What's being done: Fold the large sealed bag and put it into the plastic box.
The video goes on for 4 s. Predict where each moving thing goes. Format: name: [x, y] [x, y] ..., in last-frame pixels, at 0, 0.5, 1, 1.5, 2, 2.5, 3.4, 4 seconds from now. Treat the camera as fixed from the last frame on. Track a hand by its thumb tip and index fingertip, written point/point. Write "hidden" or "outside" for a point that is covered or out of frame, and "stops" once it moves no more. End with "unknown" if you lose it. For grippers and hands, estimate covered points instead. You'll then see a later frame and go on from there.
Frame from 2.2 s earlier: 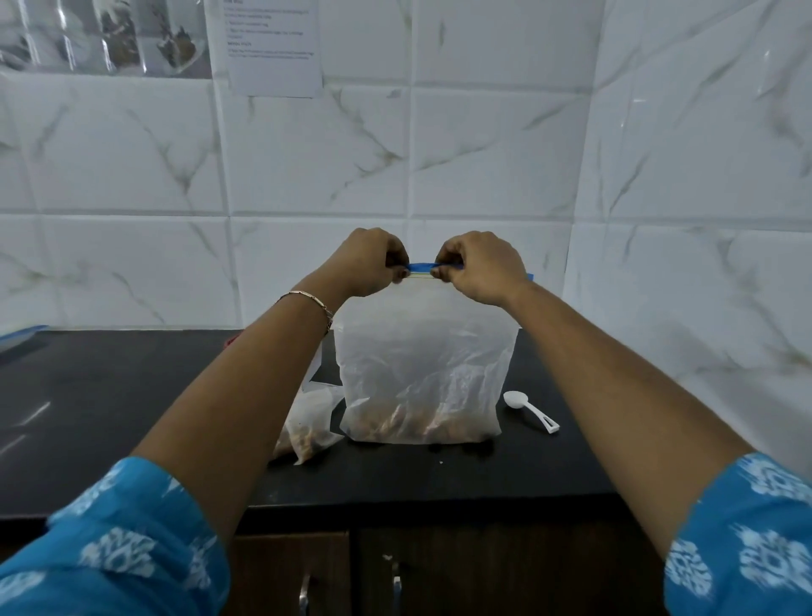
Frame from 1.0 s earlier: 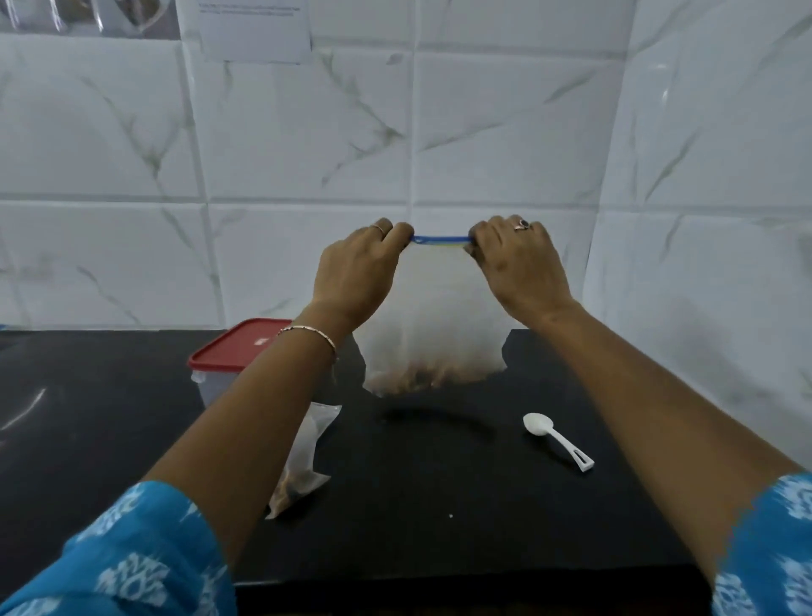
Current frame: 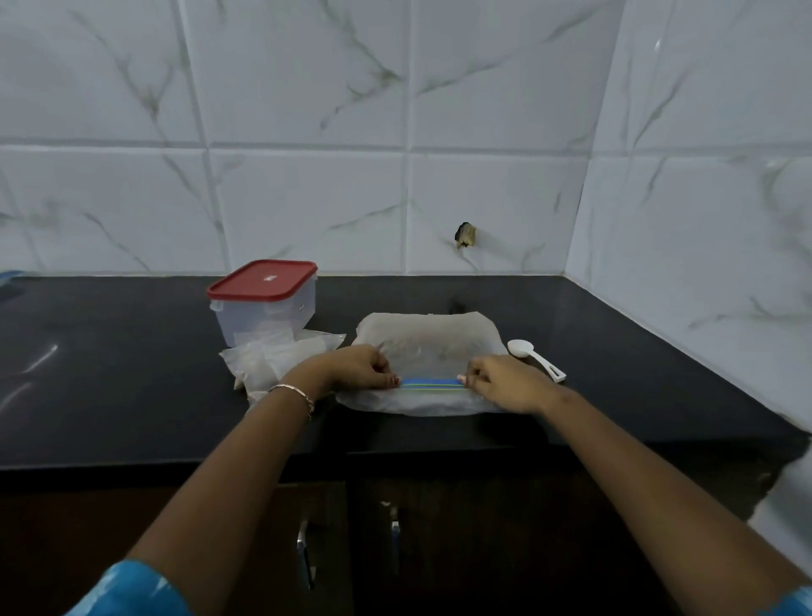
large zip bag with blue seal: [428, 362] [432, 363] [443, 369] [438, 374] [439, 376] [436, 353] [425, 298] [424, 262]
left hand: [400, 379]/[382, 388] [419, 379]/[422, 374] [402, 347]/[405, 350] [403, 373]/[403, 366] [408, 403]/[405, 385] [397, 341]/[385, 329] [397, 305]/[386, 282] [248, 272]/[203, 261]
right hand: [460, 376]/[478, 389] [462, 387]/[469, 391] [482, 361]/[484, 372] [474, 378]/[484, 356] [481, 405]/[479, 387] [473, 338]/[475, 313] [456, 298]/[460, 293] [334, 272]/[340, 267]

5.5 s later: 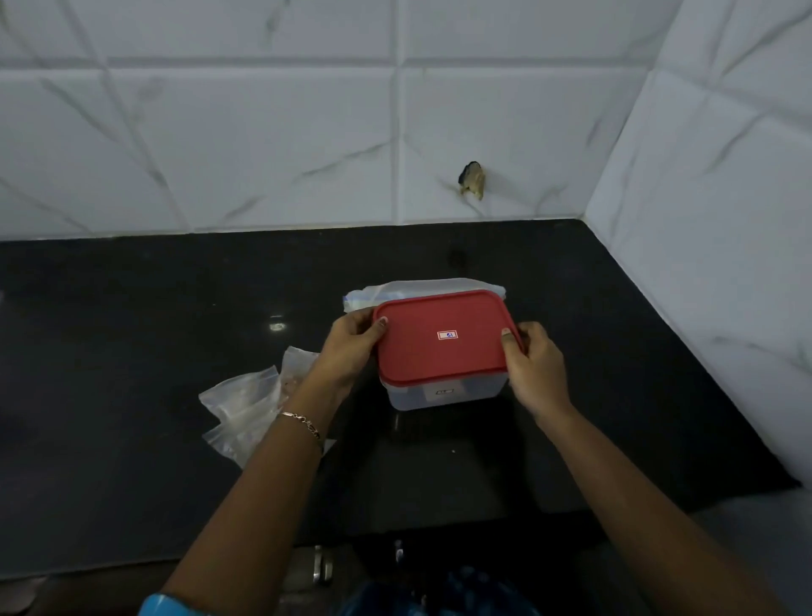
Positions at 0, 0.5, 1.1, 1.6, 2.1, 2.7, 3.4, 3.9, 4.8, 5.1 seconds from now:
large zip bag with blue seal: [422, 290] [422, 290] [422, 290] [422, 290] [422, 290] [422, 290] [432, 303] [430, 303] [435, 300] [463, 260]
clear plastic box: [447, 381] [455, 378] [460, 378] [462, 367] [515, 358] [523, 358] [528, 365] stops
red lid: [445, 337] [452, 336] [455, 335] [458, 263] [674, 366] [663, 385] [670, 388] stops
left hand: [388, 318]/[391, 310] [431, 405]/[384, 320] [435, 405]/[388, 322] [458, 410]/[413, 323] [512, 416]/[473, 325] [511, 423]/[460, 316] [403, 321]/[404, 295] [395, 296]/[393, 297] [401, 291]/[389, 282] [419, 248]/[414, 248]
right hand: [507, 328]/[506, 333] [373, 379]/[408, 316] [396, 358]/[396, 344] [470, 271]/[478, 273] [764, 401]/[742, 382] [705, 415]/[712, 408] [438, 293]/[431, 290] [462, 297]/[455, 294] [445, 304]/[458, 297] [483, 263]/[482, 249]

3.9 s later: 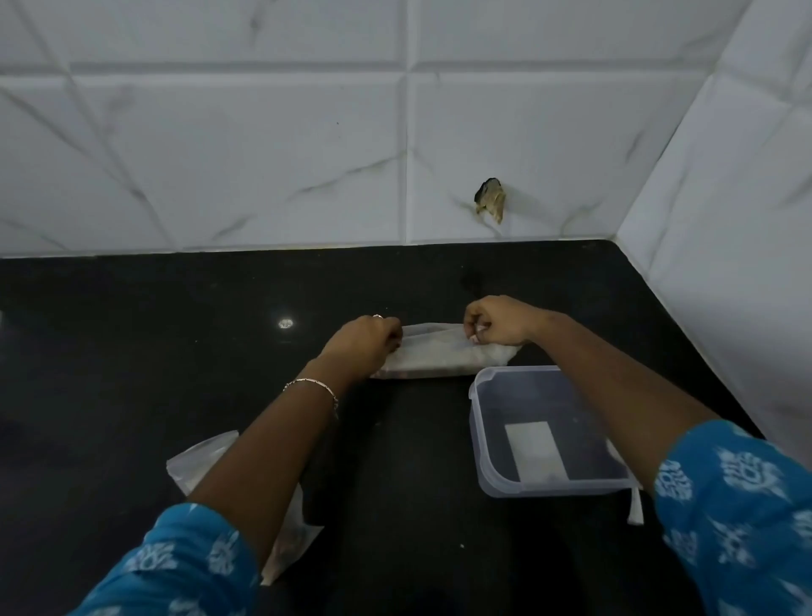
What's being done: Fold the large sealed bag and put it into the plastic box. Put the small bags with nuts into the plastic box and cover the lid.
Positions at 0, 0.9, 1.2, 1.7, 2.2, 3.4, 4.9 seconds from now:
large zip bag with blue seal: [439, 351] [445, 347] [479, 310] [583, 393] [571, 430] [553, 432] [558, 472]
small bag of nuts: [266, 507] [266, 507] [266, 507] [266, 507] [266, 507] [266, 507] [330, 466]
small bag of nuts: [200, 462] [200, 462] [200, 462] [200, 462] [200, 462] [200, 462] [225, 509]
left hand: [398, 339]/[396, 338] [406, 332]/[392, 319] [427, 291]/[421, 289] [527, 366]/[516, 359] [530, 421]/[525, 400] [518, 424]/[509, 413] [187, 502]/[188, 500]
right hand: [476, 341]/[468, 338] [456, 351]/[471, 340] [503, 309]/[501, 291] [620, 385]/[616, 369] [600, 404]/[591, 391] [584, 416]/[581, 409] [345, 438]/[346, 435]

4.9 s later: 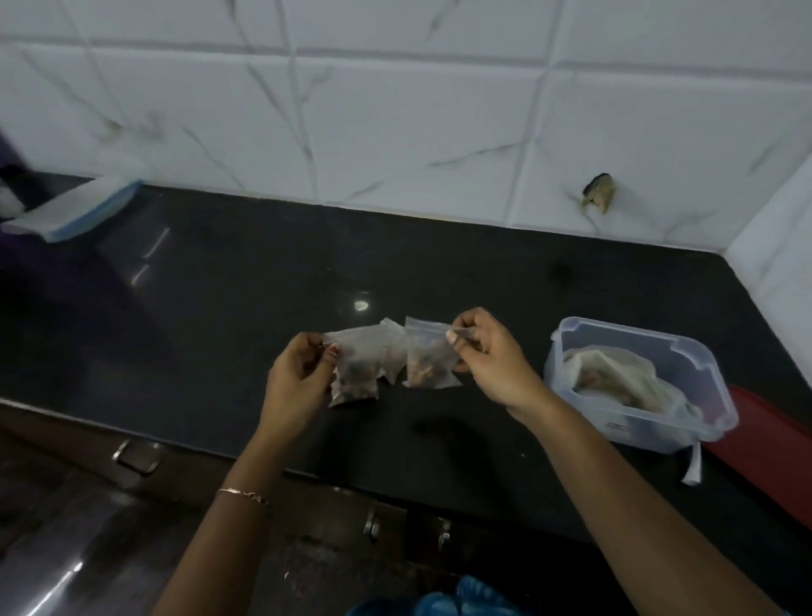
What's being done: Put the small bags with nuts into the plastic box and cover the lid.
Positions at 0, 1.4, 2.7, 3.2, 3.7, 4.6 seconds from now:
small bag of nuts: [433, 354] [649, 389] hidden hidden hidden hidden
small bag of nuts: [354, 365] [604, 374] hidden hidden hidden hidden
small bag of nuts: [393, 348] [393, 348] [411, 338] [601, 309] [673, 382] hidden
small bag of nuts: [380, 373] [380, 373] [351, 346] [563, 302] [666, 364] hidden
left hand: [335, 348]/[337, 345] [562, 329]/[567, 313] [338, 337]/[336, 334] [505, 290]/[502, 284] [612, 335]/[609, 332] [521, 324]/[531, 317]
right hand: [450, 332]/[451, 331] [647, 331]/[654, 321] [430, 322]/[427, 318] [628, 288]/[628, 286] [689, 365]/[693, 363] [583, 314]/[577, 296]

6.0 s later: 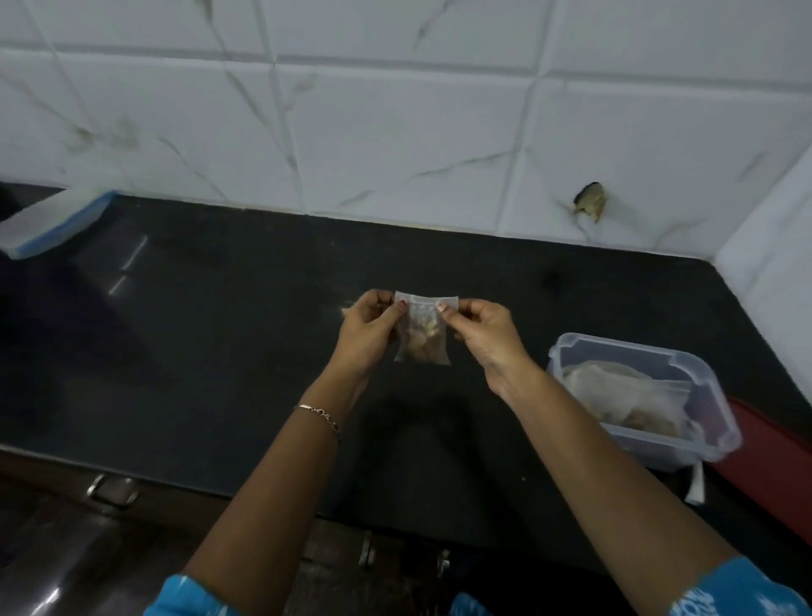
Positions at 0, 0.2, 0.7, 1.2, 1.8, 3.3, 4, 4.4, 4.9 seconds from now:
red lid: [768, 464] [768, 464] [768, 464] [768, 464] [768, 464] outside [627, 361] [623, 366] [620, 365]
small bag of nuts: [424, 329] [514, 325] [733, 388] [740, 427] outside outside hidden hidden hidden
left hand: [403, 303]/[406, 305] [479, 291]/[482, 295] [635, 334]/[635, 336] [637, 370]/[627, 374] [632, 380]/[632, 343] [705, 300]/[678, 260] [558, 330]/[549, 316] [560, 331]/[545, 328] [578, 333]/[556, 292]
right hand: [441, 305]/[436, 307] [515, 298]/[514, 298] [682, 349]/[673, 349] [645, 381]/[665, 396] [768, 452]/[788, 440] outside [692, 336]/[691, 335] [694, 343]/[690, 342] [688, 348]/[677, 364]

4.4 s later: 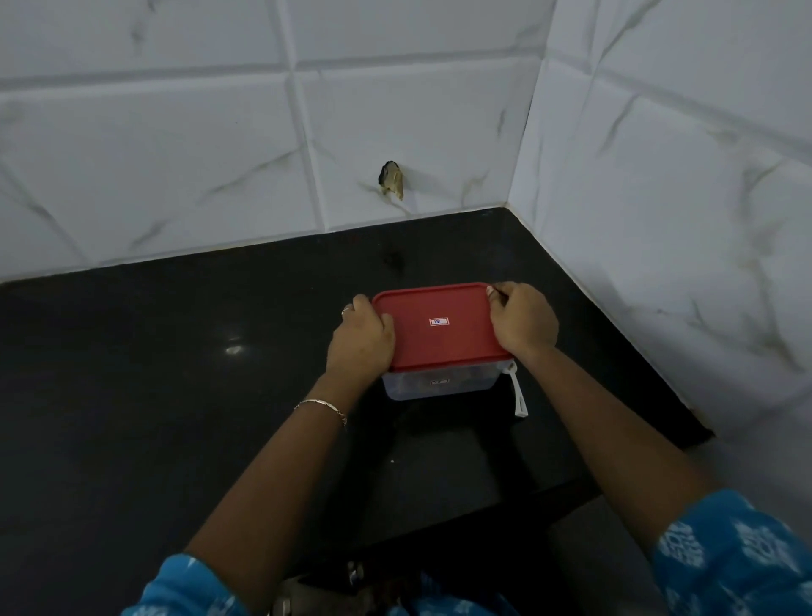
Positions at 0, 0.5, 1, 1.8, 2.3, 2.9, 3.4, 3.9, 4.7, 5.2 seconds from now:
clear plastic box: [444, 372] [444, 372] [444, 372] [444, 372] [444, 372] [444, 372] [414, 356] [318, 324] stops
red lid: [440, 325] [440, 324] [442, 326] [440, 329] [440, 324] [440, 324] [410, 316] [311, 286] stops
white plastic spoon: [516, 389] [516, 389] [516, 389] [516, 389] [516, 389] [516, 389] [516, 389] [516, 389] [470, 353] [426, 325]
left hand: [382, 312]/[373, 313] [400, 308]/[373, 276] [433, 282]/[413, 293] [422, 278]/[412, 293] [448, 369]/[434, 338] [418, 371]/[435, 338] [367, 339]/[344, 318] [259, 310]/[249, 297] [346, 384]/[328, 358] [326, 383]/[306, 355]
right hand: [492, 284]/[493, 283] [492, 289]/[490, 305] [459, 263]/[471, 300] [427, 267]/[444, 295] [471, 360]/[471, 332] [467, 361]/[457, 337] [474, 320]/[469, 318] [368, 282]/[370, 284] [471, 370]/[480, 372] [422, 339]/[434, 339]

